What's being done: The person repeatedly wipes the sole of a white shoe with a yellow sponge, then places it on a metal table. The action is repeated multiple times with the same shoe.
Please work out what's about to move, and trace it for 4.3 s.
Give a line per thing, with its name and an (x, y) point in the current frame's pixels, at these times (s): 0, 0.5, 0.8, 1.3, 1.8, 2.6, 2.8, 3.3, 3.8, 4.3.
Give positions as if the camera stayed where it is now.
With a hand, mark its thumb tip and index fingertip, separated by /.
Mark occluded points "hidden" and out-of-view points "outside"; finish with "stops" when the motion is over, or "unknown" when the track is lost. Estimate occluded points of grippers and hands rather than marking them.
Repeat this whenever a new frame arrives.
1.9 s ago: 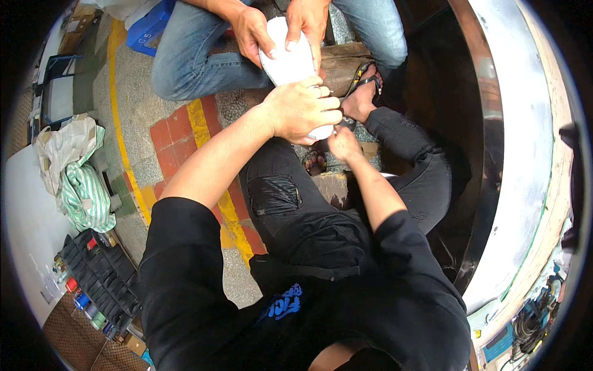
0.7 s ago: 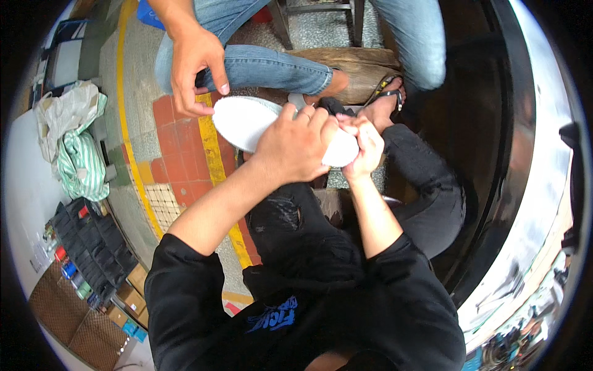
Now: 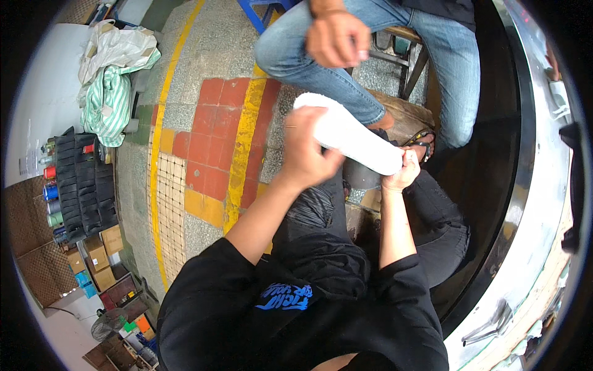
pale grey sneaker with white sole: (350, 134) (355, 132) (356, 131) (400, 114) (509, 269) hidden hidden hidden hidden hidden
metal shoehorn with tube handle: (491, 325) (491, 325) (491, 325) (491, 325) (491, 325) (491, 325) (491, 325) (491, 231) (441, 229) (437, 219)
left hand: (337, 146)/(328, 111) (314, 94)/(316, 86) (311, 94)/(317, 88) (274, 14)/(329, 13) (438, 219)/(453, 209) (332, 170)/(333, 165) (323, 152)/(322, 136) (330, 145)/(311, 121) (331, 136)/(311, 122) (438, 215)/(448, 213)
right hand: (408, 153)/(397, 159) (409, 153)/(400, 158) (409, 149)/(395, 148) (489, 195)/(479, 165) (492, 296)/(497, 304) (499, 290)/(505, 286) (481, 344)/(488, 336) (470, 271)/(476, 276) (442, 240)/(430, 227) (442, 235)/(434, 219)

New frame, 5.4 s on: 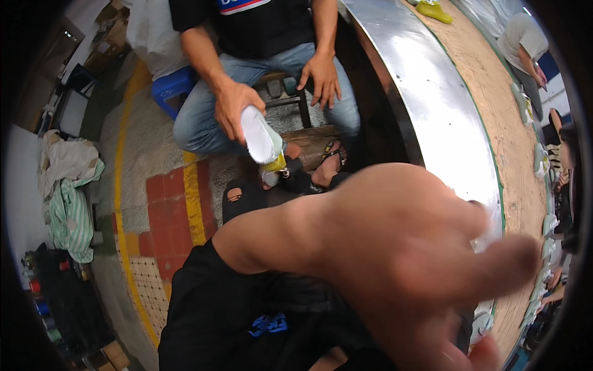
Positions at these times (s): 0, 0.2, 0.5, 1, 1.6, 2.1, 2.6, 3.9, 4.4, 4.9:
pale grey sneaker with white sole: (261, 137) (261, 137) (261, 137) (286, 149) (276, 127) (276, 127) (280, 134) (254, 154) (256, 162) (254, 161)
metal shoehorn with tube handle: hidden hidden (336, 172) (310, 190) (302, 181) (285, 162) (300, 210) (492, 222) (489, 238) (489, 238)
left hand: (454, 288)/(470, 259) (387, 251)/(402, 228) (160, 252)/(124, 255) (295, 177)/(293, 160) (288, 137)/(287, 141) (283, 129)/(283, 134) (291, 173)/(292, 165) (250, 169)/(244, 137) (277, 176)/(282, 158) (279, 175)/(284, 148)
right hand: (366, 200)/(355, 191) (368, 194)/(352, 188) (347, 206)/(327, 200) (327, 222)/(312, 211) (336, 186)/(325, 197) (300, 169)/(293, 173) (298, 215)/(293, 213) (490, 226)/(504, 221) (312, 169)/(300, 165) (309, 173)/(302, 174)

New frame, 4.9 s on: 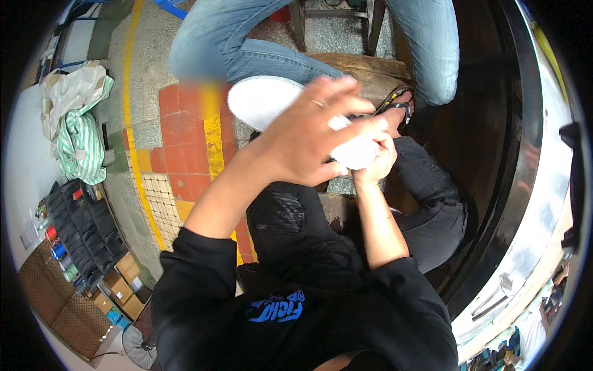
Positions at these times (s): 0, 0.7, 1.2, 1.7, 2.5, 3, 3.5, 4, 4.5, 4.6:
pale grey sneaker with white sole: (301, 121) (320, 104) (317, 106) (314, 103) (521, 233) (567, 227) hidden hidden hidden hidden
metal shoehorn with tube handle: (495, 297) (495, 297) (495, 297) (495, 297) (495, 297) (495, 297) (503, 280) (477, 270) (358, 198) (371, 190)
left hand: (337, 153)/(356, 119) (248, 67)/(263, 60) (251, 63)/(267, 54) (247, 69)/(253, 62) (306, 161)/(309, 142) (283, 147)/(282, 139) (285, 144)/(284, 136) (287, 143)/(283, 135) (286, 140)/(281, 127) (287, 140)/(281, 128)
right hand: (373, 143)/(362, 137) (384, 131)/(370, 129) (376, 135)/(369, 135) (389, 128)/(358, 127) (501, 265)/(530, 276) unknown

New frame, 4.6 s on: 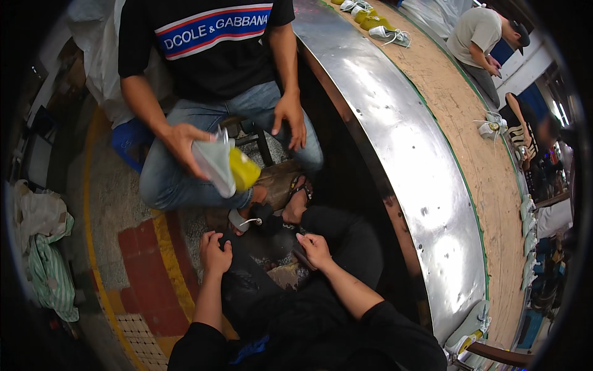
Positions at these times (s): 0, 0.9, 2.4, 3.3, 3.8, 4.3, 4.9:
pale grey sneaker with white sole: (218, 162) (218, 162) (245, 187) (226, 214) (227, 218) (225, 224) (230, 213)
metal shoehorn with tube handle: (304, 254) (292, 244) (284, 258) (470, 209) (447, 224) stops
left hand: (228, 244)/(221, 237) (229, 245)/(225, 237) (276, 237)/(266, 214) (272, 233)/(271, 204) (257, 240)/(256, 212) (265, 230)/(264, 213) (192, 201)/(200, 197)
right hand: (297, 238)/(301, 251) (298, 234)/(297, 252) (280, 255)/(278, 257) (466, 224)/(473, 220) (273, 211)/(269, 205) (280, 215)/(274, 222) (283, 204)/(272, 216)

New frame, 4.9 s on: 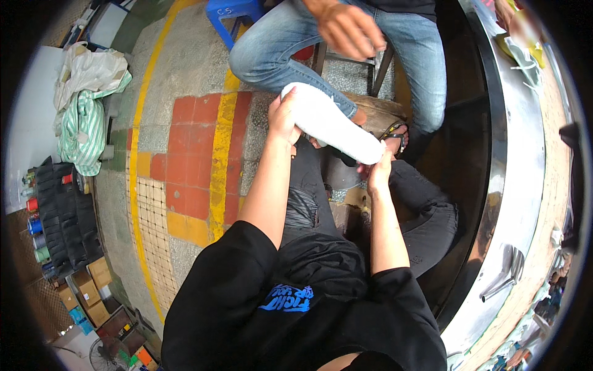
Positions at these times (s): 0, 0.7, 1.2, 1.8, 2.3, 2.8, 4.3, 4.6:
pale grey sneaker with white sole: (332, 122) (339, 116) (519, 222) (568, 162) hidden hidden hidden hidden
metal shoehorn with tube handle: (505, 271) (505, 271) hidden hidden (504, 267) (489, 271) (516, 193) (518, 192)
left hand: (292, 89)/(302, 89) (278, 58)/(288, 62) (452, 194)/(478, 157) (262, 155)/(261, 143) (288, 155)/(288, 146) (309, 152)/(301, 131) (310, 142)/(294, 130) (309, 142)/(293, 130)
right hand: (383, 144)/(365, 147) (397, 138)/(379, 143) (517, 268)/(533, 259) (550, 146)/(553, 151) (506, 268)/(512, 261) (481, 293)/(486, 294) (528, 195)/(529, 188) (530, 194)/(530, 186)

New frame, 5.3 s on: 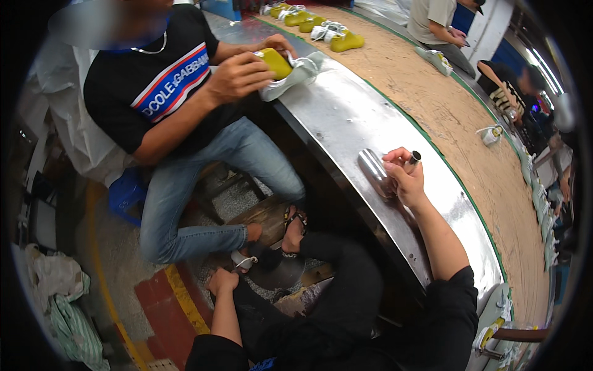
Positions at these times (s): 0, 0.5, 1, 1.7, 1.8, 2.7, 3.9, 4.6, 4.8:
pale grey sneaker with white sole: (293, 76) (293, 76) (293, 76) (293, 76) (293, 76) (227, 246) (234, 217) (239, 234) (234, 236)
metal shoehorn with tube handle: (385, 172) (383, 170) (380, 169) (384, 168) (384, 169) (305, 297) (231, 252) (277, 267) (285, 270)
left hand: (235, 274)/(221, 273) (236, 273)/(221, 272) (235, 272)/(223, 272) (237, 270)/(223, 271) (239, 269)/(224, 271) (262, 270)/(250, 258) (234, 225)/(236, 227) (257, 272)/(270, 258) (258, 274)/(269, 254)
right hand: (387, 164)/(386, 160) (387, 161)/(386, 158) (387, 160)/(385, 157) (391, 158)/(390, 155) (396, 158)/(394, 154) (331, 317)/(330, 318) (246, 261)/(247, 265) (272, 276)/(275, 278) (292, 276)/(305, 281)

